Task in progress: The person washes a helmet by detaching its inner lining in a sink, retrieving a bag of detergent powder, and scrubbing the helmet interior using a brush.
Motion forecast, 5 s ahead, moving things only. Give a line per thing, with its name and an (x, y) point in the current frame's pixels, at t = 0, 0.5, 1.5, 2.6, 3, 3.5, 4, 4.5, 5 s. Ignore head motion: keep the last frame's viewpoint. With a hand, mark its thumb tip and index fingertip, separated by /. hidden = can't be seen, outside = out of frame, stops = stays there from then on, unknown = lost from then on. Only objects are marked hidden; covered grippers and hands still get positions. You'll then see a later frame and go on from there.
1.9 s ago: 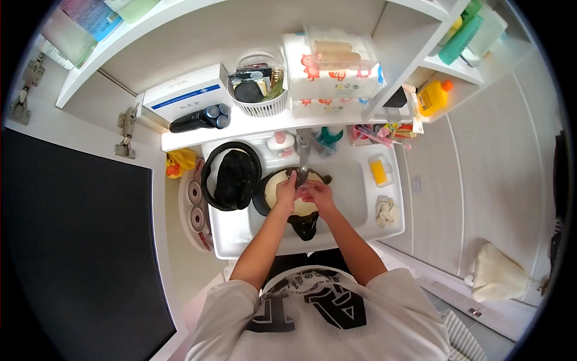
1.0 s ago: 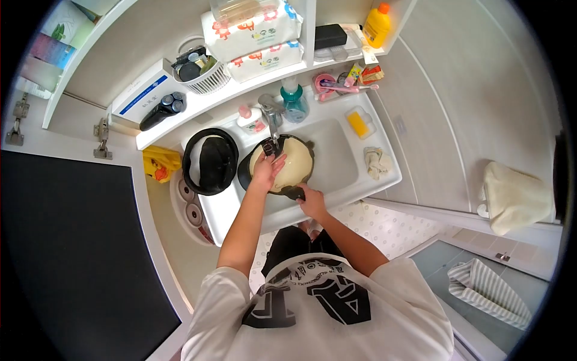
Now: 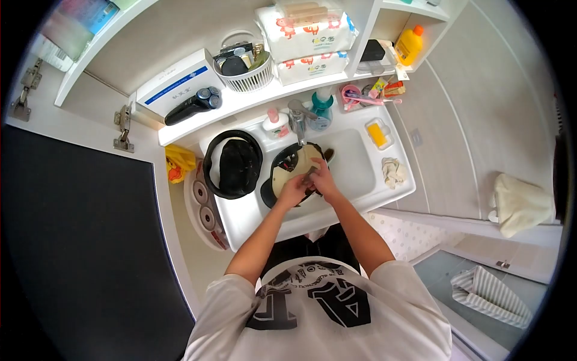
left hand: (306, 184)/(310, 175) (306, 175)/(309, 181) (308, 172)/(311, 167) (301, 155)/(300, 161) (293, 164)/(294, 168) (300, 168)/(296, 173) (299, 179)/(297, 185) (283, 167)/(287, 162) (298, 155)/(302, 158)
right hand: (311, 177)/(311, 160) (321, 177)/(319, 164) (331, 173)/(333, 169) (311, 157)/(315, 151) (301, 157)/(303, 154) (300, 161)/(300, 158) (305, 156)/(304, 154) (297, 161)/(299, 159) (310, 175)/(307, 162)

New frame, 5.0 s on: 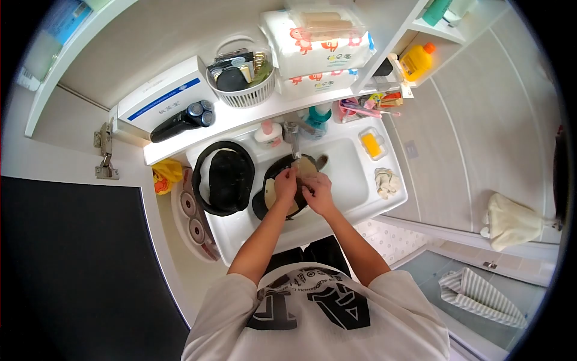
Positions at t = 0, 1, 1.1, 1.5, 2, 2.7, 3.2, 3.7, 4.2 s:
cream helmet shell: (289, 185) (292, 185) (295, 187) (308, 186) (308, 188) (321, 199) (320, 190) (302, 187) (296, 196)
left hand: (293, 168)/(296, 170) (317, 197)/(306, 196) (313, 197)/(301, 197) (326, 203)/(315, 199) (328, 207)/(319, 201) (313, 202)/(309, 200) (278, 185)/(281, 186) (255, 188)/(279, 179) (252, 202)/(276, 188)
right hand: (305, 190)/(303, 177) (326, 186)/(322, 185) (328, 187)/(323, 186) (344, 186)/(338, 184) (343, 186)/(333, 181) (351, 188)/(333, 185) (342, 192)/(329, 187) (333, 192)/(320, 188) (331, 194)/(319, 191)

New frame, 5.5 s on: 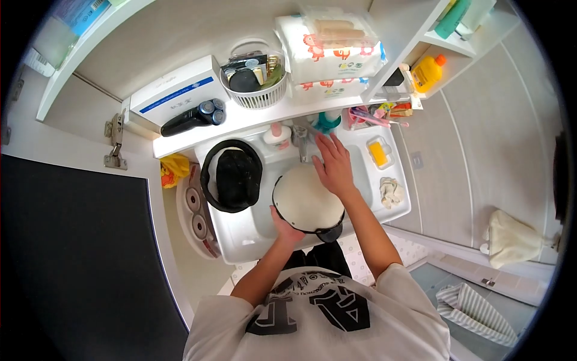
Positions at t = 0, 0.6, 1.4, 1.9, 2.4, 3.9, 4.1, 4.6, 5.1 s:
cream helmet shell: (307, 199) (305, 201) (277, 244) (241, 260) (244, 248) (255, 241) (254, 241) stops
left hand: (273, 204)/(295, 191) (267, 207)/(288, 193) (288, 259)/(279, 262) (257, 279)/(247, 282) (260, 267)/(251, 271) (274, 259)/(264, 262) (274, 259)/(263, 263) (274, 262)/(264, 264) (275, 264)/(266, 264)
right hand: (316, 159)/(319, 137) (324, 164)/(320, 157) (312, 196)/(306, 193) (255, 184)/(263, 184) (306, 196)/(308, 186) (312, 196)/(308, 187) (317, 195)/(314, 187) (313, 197)/(307, 184) (308, 197)/(307, 186)

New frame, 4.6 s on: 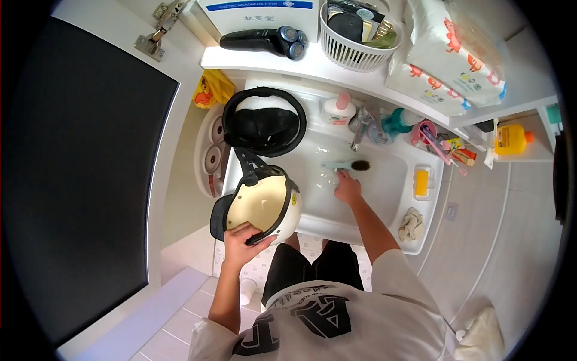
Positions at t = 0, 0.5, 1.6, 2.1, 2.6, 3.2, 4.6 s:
cream helmet shell: (261, 206) (261, 209) (258, 217) stops
black plastic chin guard: (341, 183) (338, 186) hidden hidden (380, 165) (346, 166) (349, 161)
left hand: (272, 237)/(261, 234) (271, 239)/(262, 234) (271, 245)/(263, 239) (273, 245)/(264, 238) (271, 244)/(264, 237) (272, 243)/(265, 236) (272, 253)/(267, 245)
right hand: (340, 188)/(340, 172) (335, 186)/(340, 174) (380, 132)/(377, 115) (381, 130)/(378, 116) (382, 142)/(387, 136) (345, 156)/(343, 154) (353, 150)/(343, 151)

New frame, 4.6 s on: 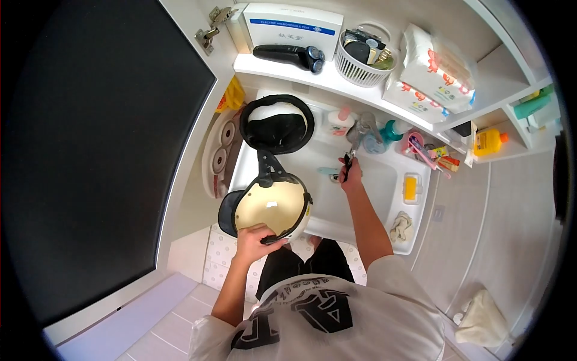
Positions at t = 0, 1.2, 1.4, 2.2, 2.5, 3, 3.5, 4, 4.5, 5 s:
cream helmet shell: (271, 208) (269, 215) (262, 228) (249, 205) (263, 154) (269, 131) (268, 132) (268, 130) (274, 128) (281, 125)
black and white helmet liner: (277, 124) (277, 124) (277, 124) (324, 182) (341, 185) (340, 187) (335, 182) stops
black plastic chin guard: (347, 166) (256, 219) (252, 236) (245, 206) (256, 161) (265, 136) (268, 136) (270, 137) (278, 134) (280, 134)
left hand: (282, 240)/(277, 232) (283, 245)/(274, 240) (272, 252)/(262, 248) (259, 232)/(242, 233) (286, 177)/(271, 179) (298, 147)/(285, 148) (291, 154)/(290, 123) (285, 161)/(286, 153) (290, 161)/(293, 136) (307, 180)/(303, 152)
right hand: (351, 157)/(341, 158) (328, 167)/(328, 154) (310, 165)/(316, 142) (335, 212)/(342, 202) (343, 213)/(352, 205) (344, 218)/(352, 202) (341, 219)/(352, 197) (343, 221)/(353, 197) (346, 224)/(356, 202) (362, 227)/(370, 210)

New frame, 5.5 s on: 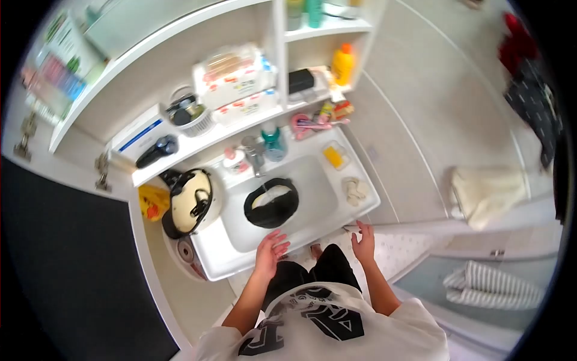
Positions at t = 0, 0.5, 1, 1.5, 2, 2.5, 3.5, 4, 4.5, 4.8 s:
green detergent bag: hidden hidden (499, 136) (499, 136) (499, 136) (499, 136) (499, 136) (500, 137) (505, 126) (514, 124)
left hand: (275, 239)/(279, 231) (363, 268)/(366, 267) (447, 274)/(446, 273) (473, 223)/(473, 224) (497, 195)/(496, 197) (507, 174)/(505, 176) (505, 136)/(504, 137) (505, 135)/(503, 135) (506, 137)/(503, 137) (505, 141)/(502, 140)
right hand: (355, 234)/(358, 222) (392, 292)/(399, 287) (429, 304)/(433, 301) (477, 249)/(480, 245) (495, 228)/(496, 227) (508, 206)/(508, 205) (515, 152)/(515, 154) (506, 143)/(506, 145) (511, 129)/(510, 130) (518, 122)/(518, 123)

